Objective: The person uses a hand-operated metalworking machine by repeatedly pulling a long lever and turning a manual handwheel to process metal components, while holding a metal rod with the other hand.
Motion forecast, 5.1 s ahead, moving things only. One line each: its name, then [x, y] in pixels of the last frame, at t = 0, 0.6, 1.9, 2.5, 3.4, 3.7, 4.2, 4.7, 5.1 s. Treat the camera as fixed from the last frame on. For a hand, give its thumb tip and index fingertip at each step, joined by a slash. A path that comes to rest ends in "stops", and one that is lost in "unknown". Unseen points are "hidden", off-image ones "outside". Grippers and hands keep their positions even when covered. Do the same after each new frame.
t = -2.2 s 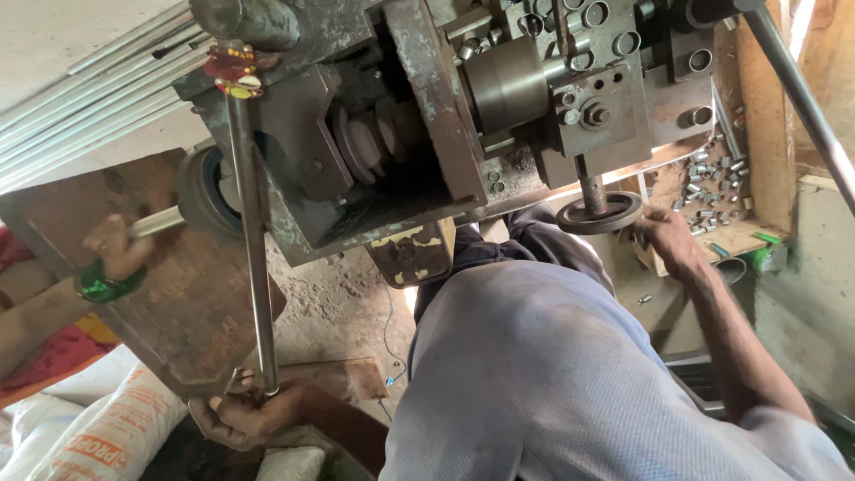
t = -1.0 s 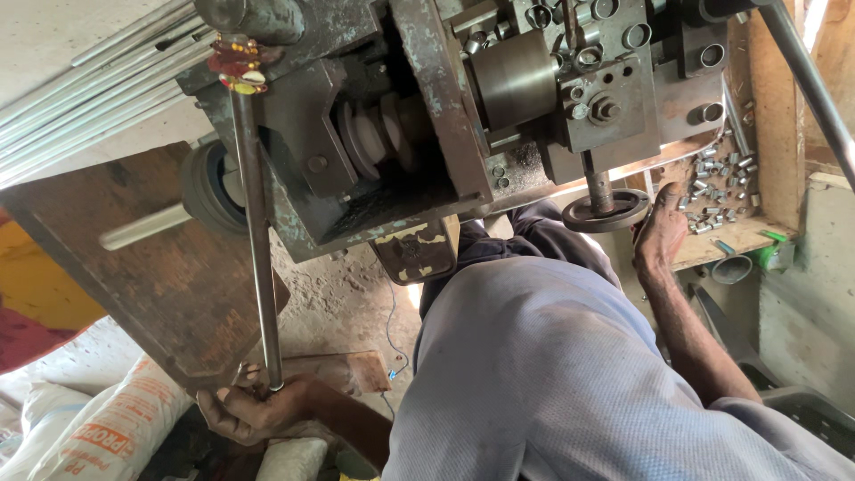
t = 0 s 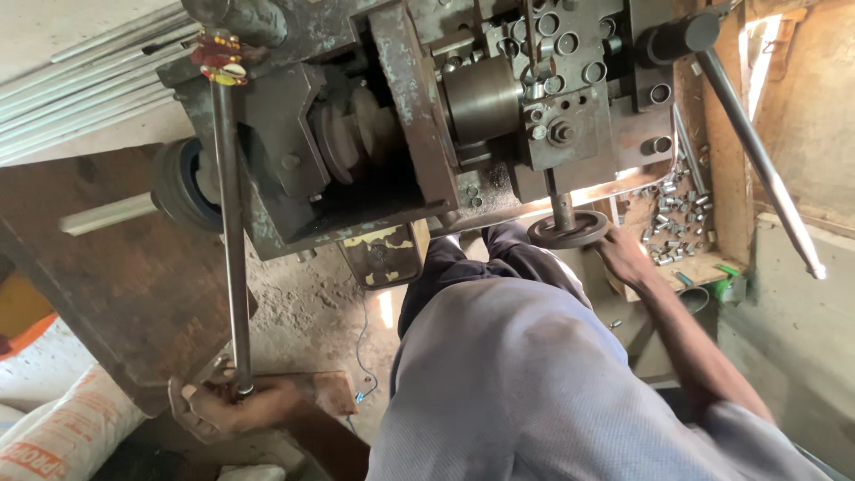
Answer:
long steel lever: [234, 234] [251, 212] [275, 196] [273, 196] [274, 193] [263, 193] [271, 195] [267, 198] [268, 204]
short metal ring: hidden [633, 42] [633, 42] [598, 58] [705, 241] hidden hidden [711, 126] hidden
left hand: [230, 370]/[186, 388] [280, 351]/[269, 335] [326, 330]/[305, 308] [326, 329]/[303, 305] [325, 329]/[303, 310] [315, 333]/[298, 313] [320, 329]/[304, 311] [318, 334]/[309, 315] [318, 335]/[311, 322]
right hand: [592, 237]/[579, 225] [567, 233]/[567, 228] [589, 34]/outside [565, 42]/outside [591, 13]/outside [595, 122]/[609, 77] [565, 141]/[579, 125] [601, 40]/outside [566, 36]/outside

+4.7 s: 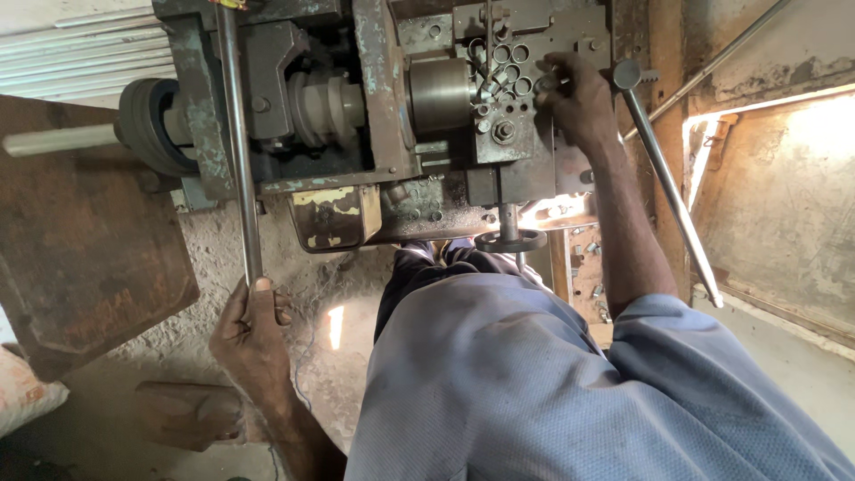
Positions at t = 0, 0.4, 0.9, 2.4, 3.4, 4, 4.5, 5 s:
long steel lever: [242, 150] [242, 156] [243, 155] [241, 157] [262, 149] [151, 208] [230, 161] [235, 152]
bunch of short metal rings: [508, 71] [502, 71] [496, 72] [491, 71] [523, 85] hidden hidden hidden
left hand: [262, 282]/[256, 268] [261, 285]/[257, 276] [262, 286]/[259, 275] [261, 284]/[264, 283] [272, 281]/[275, 281] [230, 313]/[251, 326] [264, 290]/[272, 302] [260, 285]/[257, 282]
right hand: [546, 89]/[553, 55] [521, 83]/[516, 49] [514, 93]/[510, 47] [499, 69]/[492, 62] [532, 75]/[531, 65] [525, 188]/[528, 187] [523, 201]/[527, 196] [572, 220]/[573, 214]

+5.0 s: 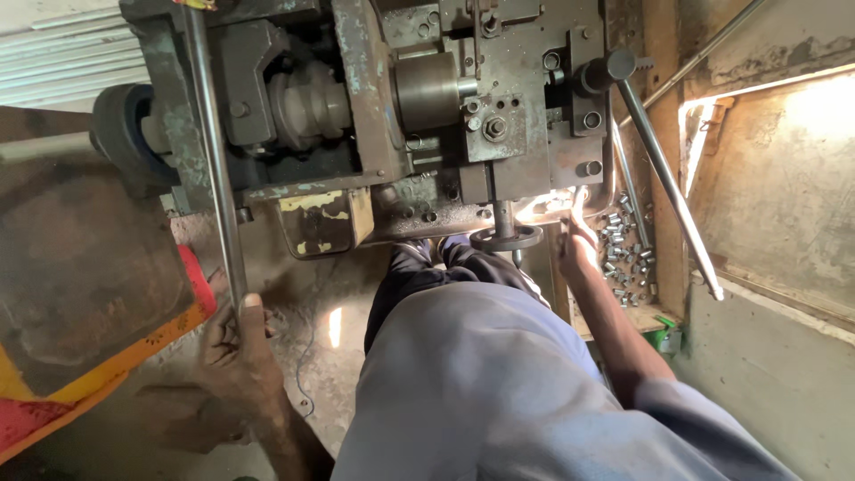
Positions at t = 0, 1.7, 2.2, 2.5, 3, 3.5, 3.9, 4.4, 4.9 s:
long steel lever: [215, 163] [216, 153] [215, 151] [216, 153] [217, 154] [218, 152] [222, 157] [220, 157] [182, 197]
steel ring spanner: hidden hidden hidden hidden hidden hidden hidden [581, 236] [556, 204]
left hand: [250, 300]/[247, 296] [251, 304]/[235, 295] [252, 303]/[236, 299] [251, 304]/[236, 299] [253, 303]/[236, 299] [253, 304]/[237, 299] [253, 304]/[235, 301] [232, 309]/[238, 313] [181, 328]/[195, 330]
right hand: [573, 211]/[573, 205] [544, 9]/[555, 16] unknown

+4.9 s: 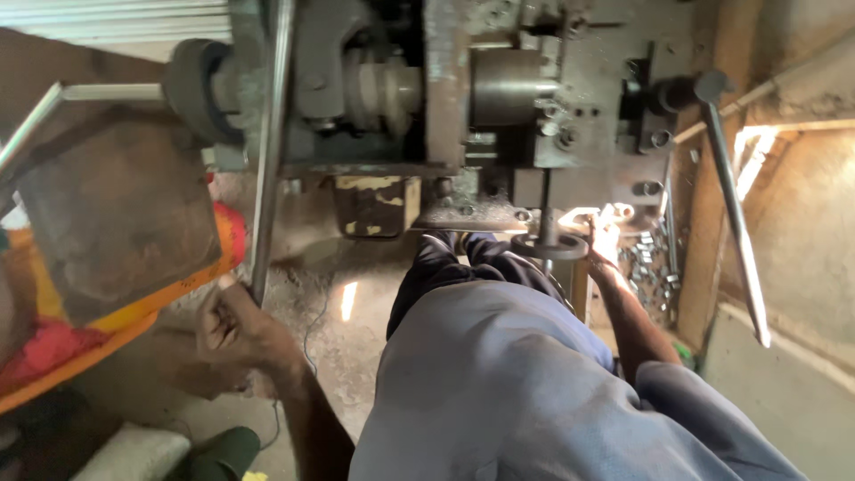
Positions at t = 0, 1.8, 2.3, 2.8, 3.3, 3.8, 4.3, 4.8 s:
long steel lever: [271, 147] [255, 356] [255, 356] [255, 356] [255, 356] [197, 209] [216, 184] [220, 206]
metal handwheel: [548, 246] hidden hidden hidden hidden [527, 129] [546, 158] [557, 174]
steel ring spanner: [597, 215] hidden hidden hidden hidden [587, 83] stops
left hand: [225, 279]/[236, 283] [322, 282]/[331, 258] outside [130, 277]/[167, 244] [398, 332]/[348, 297] [306, 306]/[295, 304] [208, 348]/[231, 328] [176, 397]/[200, 370]
right hand: [578, 215]/[573, 228] [543, 217]/[540, 217] [544, 185]/[540, 186] [515, 148]/[509, 148] [493, 142]/[494, 144] [508, 141]/[505, 143] [531, 173]/[512, 169] [523, 187]/[527, 184]

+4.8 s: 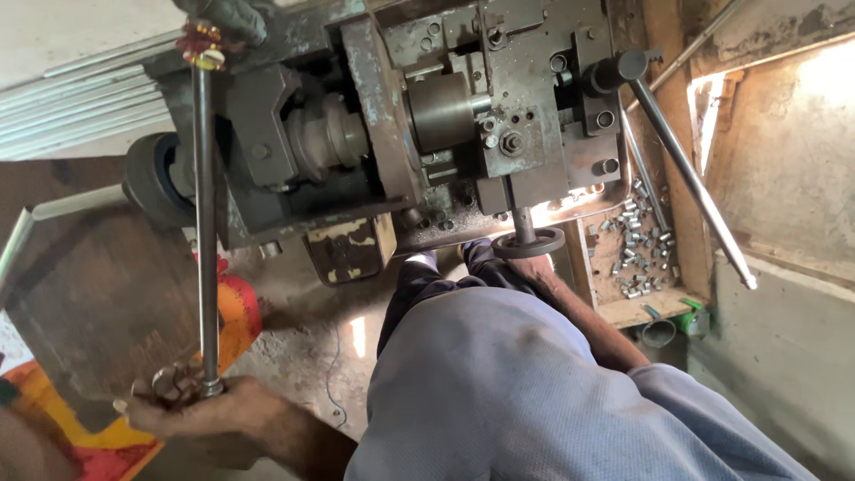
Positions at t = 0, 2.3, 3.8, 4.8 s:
long steel lever: [206, 227] [213, 141] [207, 154] [211, 142]
metal handwheel: [528, 242] [515, 307] stops
left hand: [117, 407]/[147, 382] [109, 273]/[35, 279] [98, 265]/[19, 276] [107, 273]/[37, 274]
right hand: [496, 245]/[501, 242] [545, 316]/[515, 333] [473, 310]/[477, 302] [475, 326]/[470, 314]

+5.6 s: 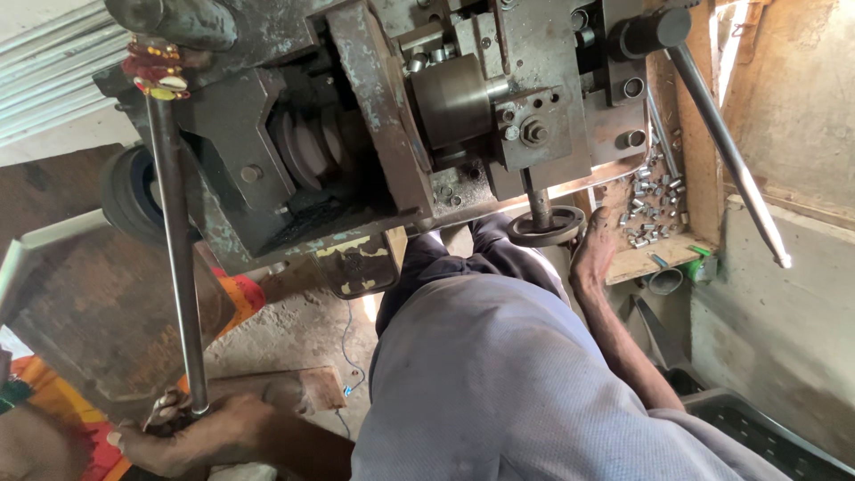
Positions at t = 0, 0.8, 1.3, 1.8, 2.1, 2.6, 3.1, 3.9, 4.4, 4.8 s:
left hand: [125, 443]/[130, 411] [160, 412]/[119, 428] [188, 407]/[154, 424] [174, 398]/[122, 437] [139, 448]/[136, 412] [130, 456]/[132, 416] [172, 396]/[121, 444] [169, 400]/[128, 420] [123, 441]/[141, 404] [116, 441]/[142, 411]
right hand: [608, 212]/[584, 237] [549, 233]/[547, 232] [549, 230]/[539, 226] [545, 235]/[551, 237] [573, 225]/[554, 245] [605, 206]/[585, 242] [532, 231]/[532, 233] [525, 251]/[521, 243] [541, 240]/[538, 247] [606, 204]/[584, 235]

